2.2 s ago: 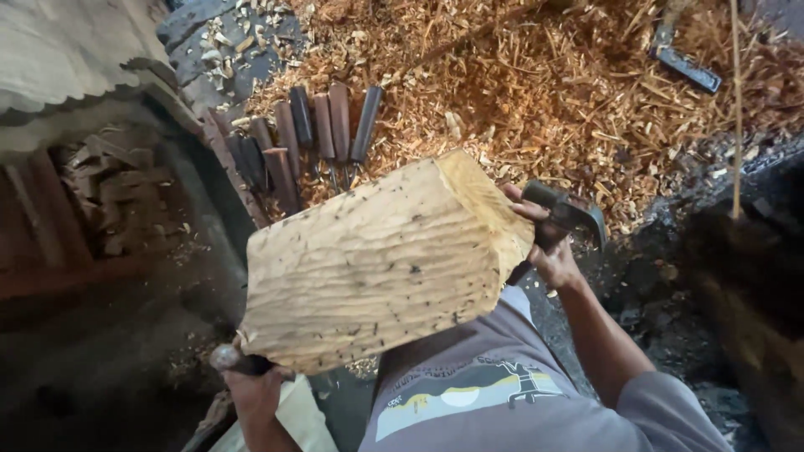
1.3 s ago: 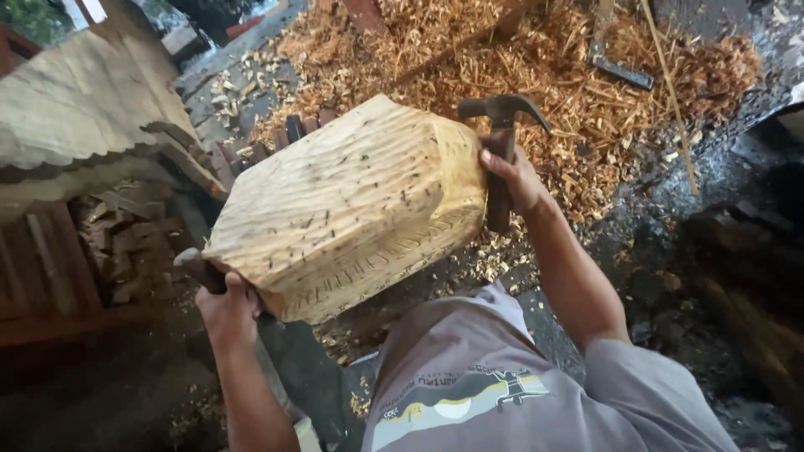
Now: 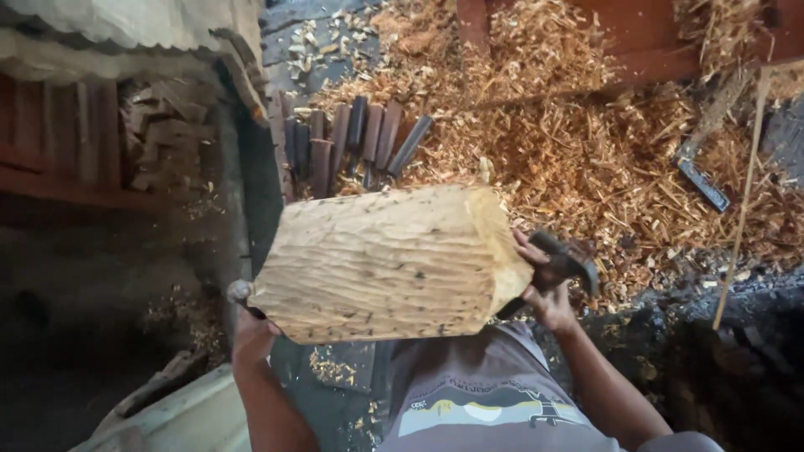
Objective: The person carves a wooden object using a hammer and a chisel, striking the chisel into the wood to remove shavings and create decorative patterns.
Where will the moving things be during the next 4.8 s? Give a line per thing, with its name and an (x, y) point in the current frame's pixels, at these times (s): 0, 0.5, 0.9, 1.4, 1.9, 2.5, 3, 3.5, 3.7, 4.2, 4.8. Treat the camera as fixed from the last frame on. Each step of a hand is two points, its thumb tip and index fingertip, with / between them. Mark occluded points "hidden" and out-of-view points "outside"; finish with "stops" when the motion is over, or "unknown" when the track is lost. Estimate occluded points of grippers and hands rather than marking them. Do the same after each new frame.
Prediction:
carved wooden block: (387, 264) (376, 266) (379, 267) (374, 285) (375, 255) (376, 254) (385, 285) (391, 291) (394, 292) (406, 287) (377, 303)
claw hammer: (550, 270) (532, 267) (545, 283) (530, 268) (525, 236) (520, 229) (510, 231) (538, 253) (538, 251) (528, 254) (561, 253)
chisel with dark handle and blue band: (249, 303) (240, 311) (238, 318) (235, 312) (232, 258) (248, 217) (250, 276) (266, 133) (329, 183) (334, 143) (334, 143)
chisel with brown wooden handle: (372, 138) (372, 138) (372, 138) (372, 138) (372, 138) (372, 138) (372, 138) (372, 138) (372, 138) (368, 124) (359, 88)
left hand: (276, 325)/(276, 285) (273, 318)/(268, 305) (270, 309)/(260, 285) (245, 315)/(257, 315) (252, 257)/(252, 264) (257, 209)/(268, 236) (264, 268)/(278, 294) (282, 168)/(262, 148) (357, 152)/(340, 130) (391, 142)/(383, 129) (369, 115)/(350, 107)
right hand: (524, 293)/(518, 248) (513, 288)/(505, 230) (520, 303)/(506, 248) (508, 271)/(502, 254) (505, 242)/(496, 221) (499, 228)/(498, 239) (491, 232)/(493, 241) (516, 259)/(522, 253) (515, 258)/(520, 251) (504, 257)/(512, 255) (520, 267)/(541, 229)

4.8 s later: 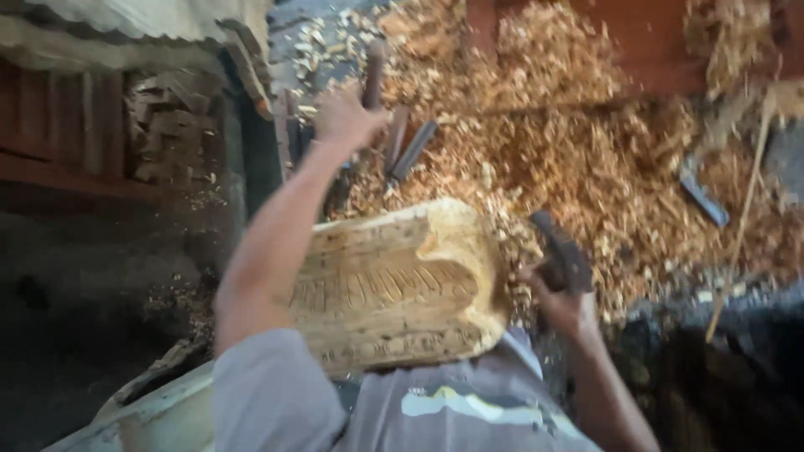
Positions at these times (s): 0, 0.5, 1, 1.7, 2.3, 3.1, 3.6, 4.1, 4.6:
claw hammer: (562, 261) (562, 265) (340, 259) (135, 273) (208, 241) (289, 239) (112, 177) (560, 205) (500, 227)
chisel with brown wooden handle: (372, 88) (342, 239) (357, 278) (323, 288) (346, 264) (359, 253) (367, 247) (305, 245) (312, 201)
left hand: (379, 113)/(360, 103) (359, 212)/(349, 202) (358, 258)/(340, 264) (349, 248)/(321, 242) (367, 235)/(340, 235) (340, 214)/(336, 225) (358, 218)/(348, 222) (279, 235)/(259, 223) (257, 189)/(257, 205)
right hand: (521, 272)/(543, 235) (540, 264)/(553, 269) (386, 245)/(394, 233) (252, 256)/(231, 244) (292, 227)/(273, 215) (312, 208)/(284, 207) (290, 218)/(265, 191) (520, 232)/(517, 212) (487, 264)/(483, 246)

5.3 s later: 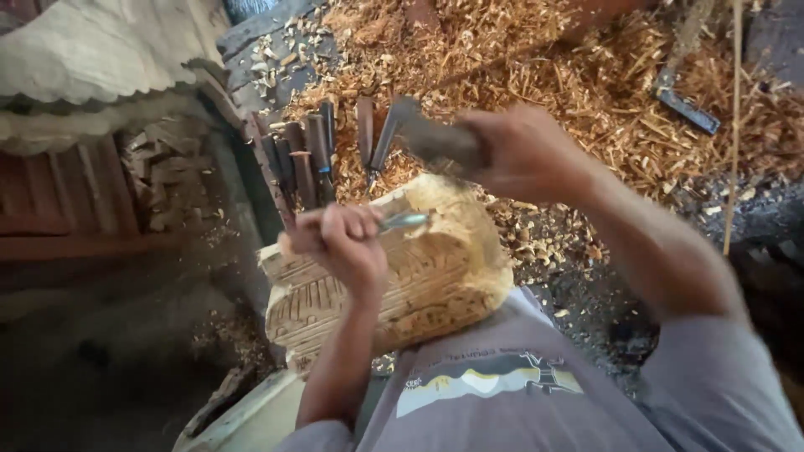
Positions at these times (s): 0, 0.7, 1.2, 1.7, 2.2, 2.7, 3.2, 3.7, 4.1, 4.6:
claw hammer: (442, 144) (98, 152) (299, 117) (91, 182) (339, 214) (294, 161) (317, 226) (176, 249) (96, 282) (344, 222)
chisel with brown wooden handle: (345, 230) (348, 209) (349, 215) (329, 215) (337, 206) (348, 194) (337, 231) (335, 239) hidden hidden
left hand: (334, 209)/(330, 216) (349, 187)/(352, 202) (356, 187)/(349, 192) (342, 184)/(346, 189) (375, 191)/(382, 207) (343, 172)/(339, 188) (349, 201)/(352, 212) (350, 205)/(349, 211) (354, 204)/(355, 210) (382, 190)/(381, 197)
right hand: (452, 172)/(455, 143) (220, 149)/(232, 143) (281, 180)/(275, 166) (178, 182)/(152, 167) (334, 198)/(313, 179) (354, 139)/(357, 120) (349, 188)/(322, 186) (266, 216)/(217, 201) (268, 237)/(236, 220) (359, 197)/(348, 183)

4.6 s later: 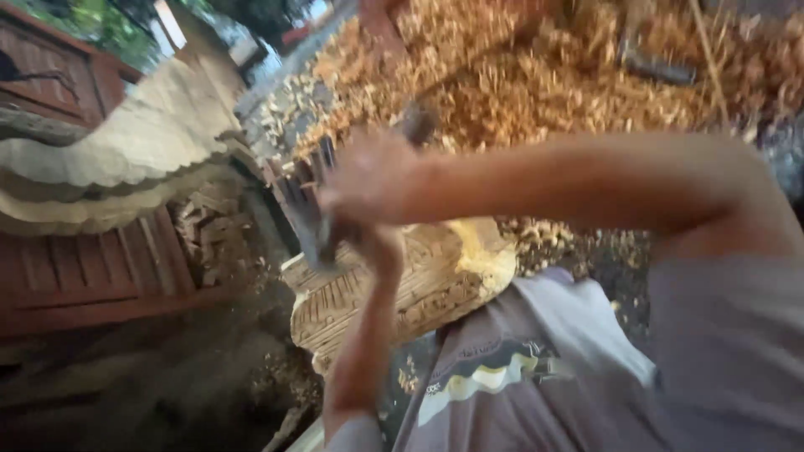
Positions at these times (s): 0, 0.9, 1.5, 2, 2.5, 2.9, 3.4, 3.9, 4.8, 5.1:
claw hammer: (337, 229) (131, 194) (221, 226) (163, 215) (323, 223) (339, 167) (303, 216) (191, 216) (335, 194) (545, 145)
chisel with brown wooden handle: hidden (337, 223) (362, 227) (365, 222) (357, 228) (387, 207) (356, 225) (359, 220) (390, 208) (360, 177)
left hand: (379, 204)/(380, 211) (332, 199)/(325, 211) (353, 205)/(351, 220) (360, 197)/(350, 202) (376, 190)/(382, 200) (383, 178)/(383, 200) (347, 204)/(328, 205) (358, 204)/(360, 219) (376, 184)/(376, 191) (372, 158)/(364, 170)
right hand: (345, 205)/(334, 194) (234, 173)/(220, 172) (225, 204)/(215, 198) (267, 195)/(249, 187) (354, 193)/(338, 179) (374, 156)/(375, 139) (334, 185)/(320, 182) (258, 201)/(221, 194) (344, 175)/(341, 171) (517, 156)/(528, 124)

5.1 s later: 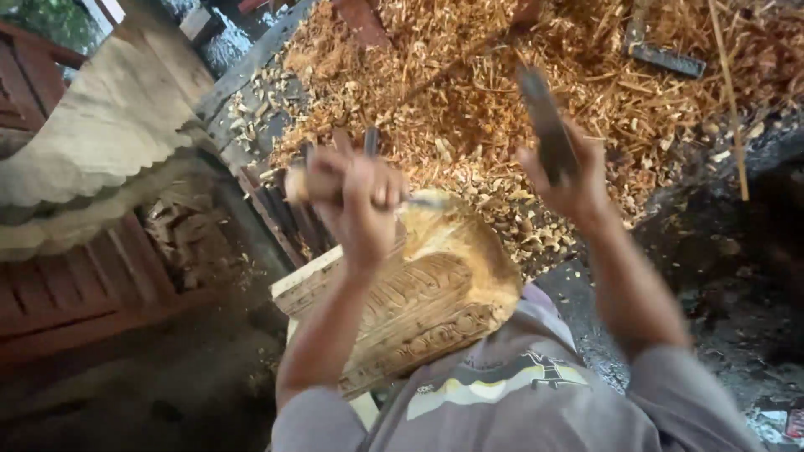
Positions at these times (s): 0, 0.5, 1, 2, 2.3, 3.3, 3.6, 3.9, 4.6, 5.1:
claw hammer: (553, 138) (524, 168) (215, 210) (340, 264) (361, 267) (359, 193) (180, 241) (144, 201) (220, 198) (300, 228)
chisel with brown wooden handle: (352, 190) (360, 220) (349, 239) (384, 260) (393, 254) (360, 252) (355, 247) (364, 242) (382, 228) (390, 214)
left hand: (366, 167)/(357, 180) (345, 198)/(349, 212) (338, 216)/(338, 230) (382, 225)/(376, 236) (396, 216)/(406, 239) (359, 223)/(350, 241) (355, 221)/(352, 233) (367, 214)/(365, 228) (390, 199)/(384, 213) (402, 192)/(392, 193)
right hand: (521, 150)/(535, 114) (506, 186)/(516, 175) (307, 191)/(266, 167) (375, 222)/(369, 213) (379, 209)/(368, 188) (394, 201)/(406, 186) (298, 220)/(296, 207) (285, 188)/(250, 158) (283, 166)/(284, 141) (341, 207)/(340, 190)

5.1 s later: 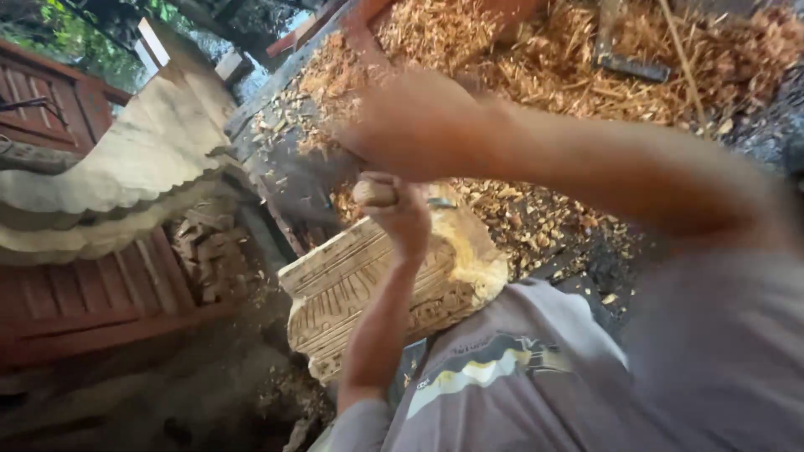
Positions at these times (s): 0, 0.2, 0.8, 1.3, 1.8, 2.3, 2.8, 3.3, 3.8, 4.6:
claw hammer: (320, 169) (360, 131) (439, 151) (479, 120) (282, 313) (335, 270) (281, 246) (198, 270) (275, 267) (320, 245)
chisel with brown wooden handle: (394, 196) (402, 198) (425, 199) (321, 224) (360, 308) (368, 301) (356, 286) (342, 271) (343, 268) hidden
left hand: (404, 176)/(396, 177) (414, 175)/(409, 182) (437, 160)/(434, 164) (333, 201)/(332, 214) (371, 267)/(376, 279) (367, 262)/(373, 272) (350, 237)/(353, 246) (354, 243)/(355, 254) (358, 233)/(362, 242) (364, 218)/(369, 226)
right hand: (352, 151)/(352, 142) (409, 114)/(409, 107) (468, 130)/(468, 133) (493, 124)/(500, 111) (309, 257)/(290, 253) (326, 251)/(317, 257) (306, 239)/(281, 239) (253, 213)/(244, 206) (259, 229)/(248, 225) (325, 227)/(287, 215)

